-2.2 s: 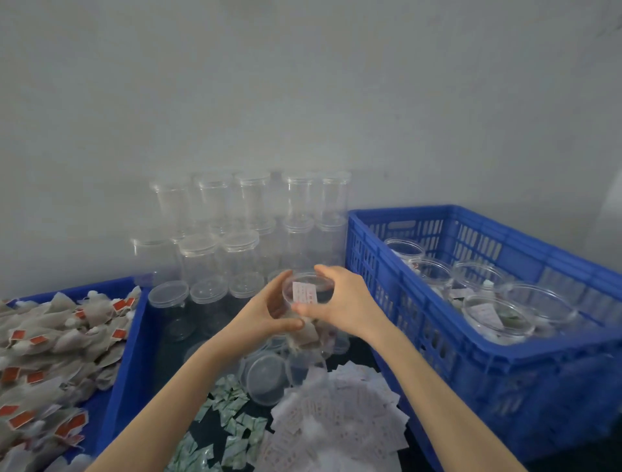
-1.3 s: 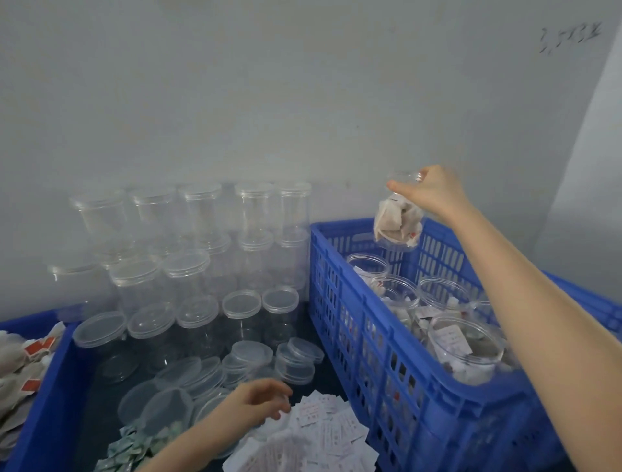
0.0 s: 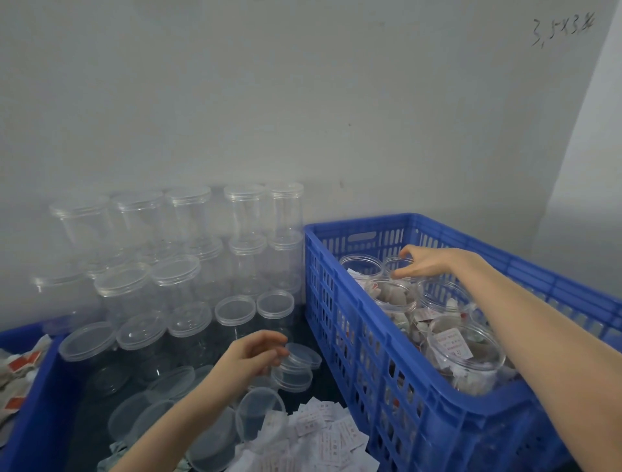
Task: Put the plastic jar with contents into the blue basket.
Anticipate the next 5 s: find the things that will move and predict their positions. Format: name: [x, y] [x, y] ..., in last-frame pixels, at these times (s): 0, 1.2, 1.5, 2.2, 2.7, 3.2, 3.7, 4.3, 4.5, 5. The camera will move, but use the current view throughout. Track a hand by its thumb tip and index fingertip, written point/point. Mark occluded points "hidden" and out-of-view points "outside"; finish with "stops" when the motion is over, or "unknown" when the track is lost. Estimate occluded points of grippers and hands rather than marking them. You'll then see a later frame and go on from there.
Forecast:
clear plastic jar: [182, 295] [182, 295] [182, 295] [193, 298] [188, 342] [183, 387] [169, 437] [175, 440] [179, 451] [178, 450]
clear plastic jar lid: [175, 270] [175, 270] [175, 270] [185, 271] [181, 309] [171, 357] [161, 404] [162, 410] [165, 432] [166, 434]
left hand: [274, 356]/[285, 345] [186, 295]/[180, 266] [190, 293]/[176, 256] [189, 287]/[182, 263] [195, 321]/[200, 283] [200, 356]/[167, 325] [187, 415]/[160, 361] [200, 416]/[171, 349] outside/[194, 375] outside/[193, 370]
right hand: [389, 274]/[399, 254] [286, 229]/[287, 215] [208, 292]/[214, 267] [164, 317]/[184, 280] [156, 370]/[185, 322] [148, 419]/[173, 376] outside/[163, 416] outside/[185, 395] outside/[183, 408] outside/[186, 411]

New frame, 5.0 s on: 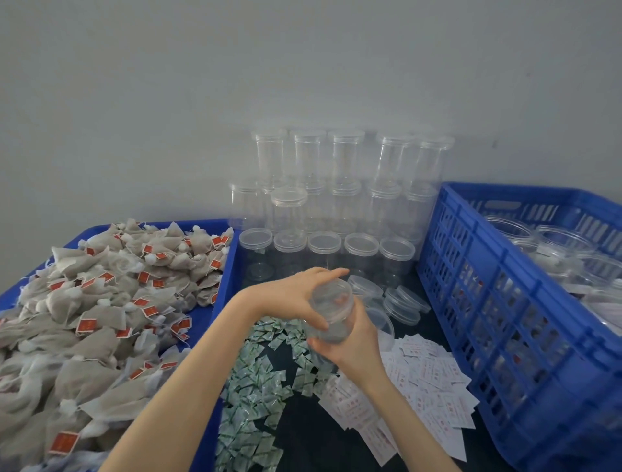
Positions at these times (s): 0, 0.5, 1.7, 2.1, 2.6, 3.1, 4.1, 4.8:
clear plastic jar: [330, 316] [336, 310] [326, 311] [325, 312] [329, 310] [327, 307] [332, 308] [351, 330]
clear plastic jar lid: [330, 300] [337, 290] [326, 290] [326, 294] [329, 292] [328, 290] [333, 292] [372, 267]
left hand: [331, 325]/[349, 267] [334, 316]/[346, 254] [354, 290]/[326, 252] [344, 311]/[342, 264] [331, 318]/[350, 274] [349, 307]/[339, 270] [346, 316]/[347, 269] [380, 289]/[377, 243]
right hand: [305, 341]/[335, 296] [308, 328]/[345, 288] [300, 330]/[338, 291] [301, 334]/[335, 293] [304, 328]/[337, 286] [304, 329]/[335, 289] [306, 329]/[345, 288] [326, 355]/[361, 305]

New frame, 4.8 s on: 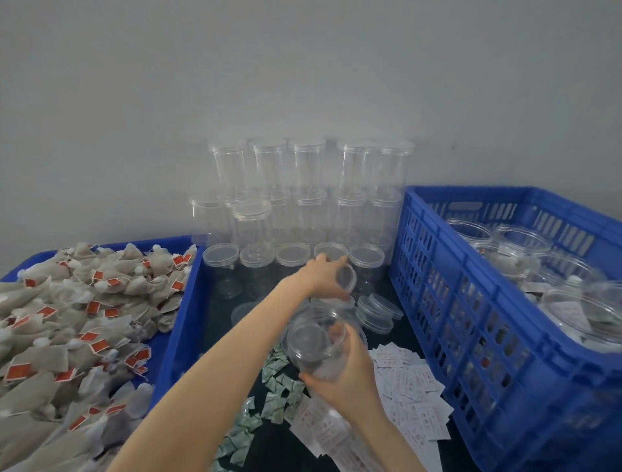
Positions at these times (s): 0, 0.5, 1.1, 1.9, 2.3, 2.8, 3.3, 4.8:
clear plastic jar: [319, 348] [344, 341] [253, 318] [193, 336] [192, 336] [188, 342] [188, 347] [207, 341]
clear plastic jar lid: [340, 278] [355, 298] hidden hidden hidden hidden hidden hidden
white cloth bags with red tags: hidden hidden hidden hidden [101, 337] [101, 342] [148, 300] [201, 351]
left hand: [349, 300]/[345, 252] [358, 315]/[360, 299] [180, 267]/[182, 260] [101, 341]/[111, 332] [97, 341]/[103, 333] [104, 315]/[104, 312] [136, 261]/[139, 256] [152, 308]/[163, 304]
right hand: [292, 378]/[328, 320] [321, 373]/[349, 320] [225, 356]/[259, 297] [170, 377]/[201, 312] [165, 378]/[200, 313] [161, 384]/[195, 319] [162, 393]/[196, 324] [178, 386]/[214, 317]

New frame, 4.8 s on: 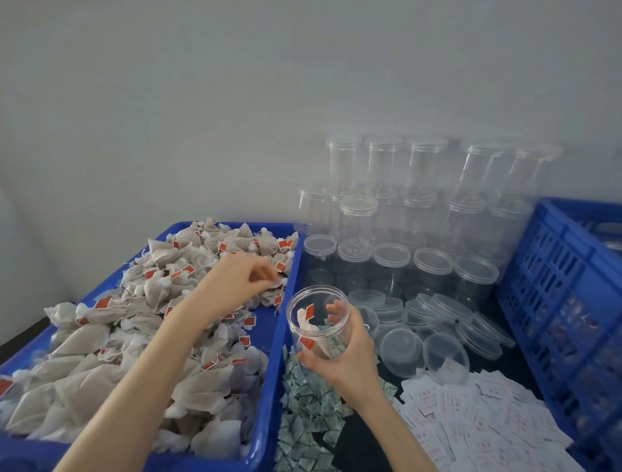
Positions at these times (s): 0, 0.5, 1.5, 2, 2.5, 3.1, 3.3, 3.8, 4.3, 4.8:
white cloth bags with red tags: [314, 331] [321, 329] [308, 338] [309, 346] [314, 347] [315, 344] [316, 344] [315, 345] [309, 348] hidden
white cloth bag with red tag: hidden hidden [265, 258] [329, 321] [326, 339] [333, 348] [333, 349] [332, 350] [326, 353] hidden
white cloth bag with red tag: hidden hidden hidden hidden hidden hidden hidden [250, 328] [298, 282] [330, 331]
left hand: [276, 283]/[285, 281] [242, 357]/[250, 343] [260, 238]/[276, 234] [321, 303]/[338, 310] [316, 317]/[337, 330] [257, 371]/[256, 360] [256, 364]/[251, 353] [252, 334]/[267, 332] [300, 278]/[314, 271] [321, 323]/[343, 329]

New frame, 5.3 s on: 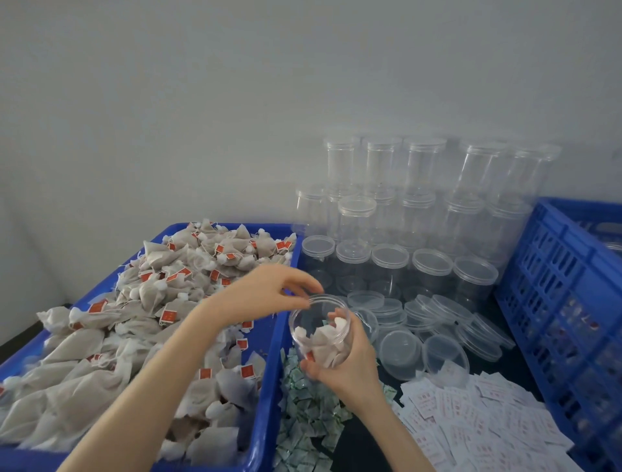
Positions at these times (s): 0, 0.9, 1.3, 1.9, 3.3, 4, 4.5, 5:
clear plastic jar: [322, 332] [322, 332] [320, 332] [320, 334] [347, 337] [350, 337] [378, 331] [382, 331]
white cloth bag with red tag: hidden hidden [194, 312] [245, 270] [345, 341] [348, 344] [376, 336] [380, 335]
left hand: [310, 303]/[328, 294] [188, 321]/[196, 310] [189, 311]/[193, 302] [249, 267]/[243, 257] [333, 315]/[348, 326] [343, 323]/[344, 326] [318, 349]/[319, 342] [306, 361]/[314, 351]
right hand: [295, 365]/[326, 313] [297, 365]/[327, 315] [295, 366]/[325, 313] [296, 369]/[326, 312] [316, 369]/[346, 318] [321, 368]/[351, 320] [349, 364]/[381, 319] [356, 365]/[385, 320]

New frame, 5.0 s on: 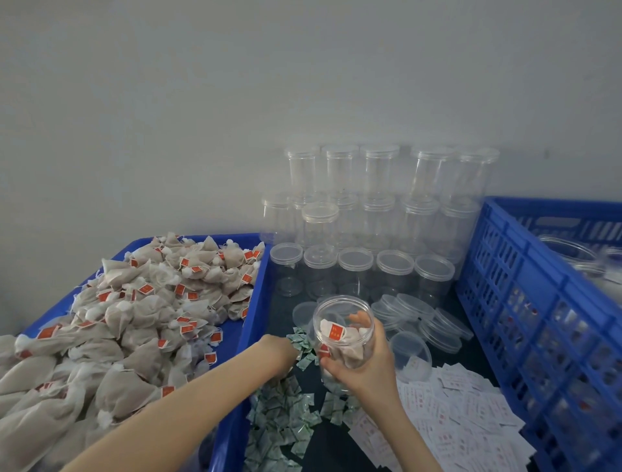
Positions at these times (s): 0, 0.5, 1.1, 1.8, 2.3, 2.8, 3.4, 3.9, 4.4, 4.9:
clear plastic jar: [344, 333] [355, 335] [371, 336] [428, 332] [448, 336] [451, 339] [429, 346] [427, 335] [412, 325] [507, 184]
white cloth bag with red tag: [342, 337] [354, 340] [369, 345] [422, 341] [442, 345] [445, 347] hidden hidden hidden [490, 197]
small green packet: hidden [288, 346] [371, 328] [426, 332] [446, 335] [449, 337] hidden hidden hidden hidden
white paper label: hidden hidden hidden hidden hidden [407, 379] [422, 339] [416, 332] [407, 322] [506, 173]
left hand: [275, 369]/[284, 359] [289, 343]/[290, 337] [368, 321]/[374, 316] [378, 323]/[384, 320] [412, 393]/[408, 393] [415, 380]/[414, 383] [421, 328]/[424, 317] [439, 364]/[415, 290] [426, 352]/[406, 284] [428, 332]/[430, 305]
right hand: [320, 368]/[346, 322] [328, 367]/[358, 319] [341, 361]/[371, 318] [396, 364]/[429, 321] [416, 365]/[450, 326] [419, 366]/[455, 327] [397, 373]/[430, 327] [394, 368]/[431, 316] [387, 329]/[419, 275] [501, 143]/[532, 142]

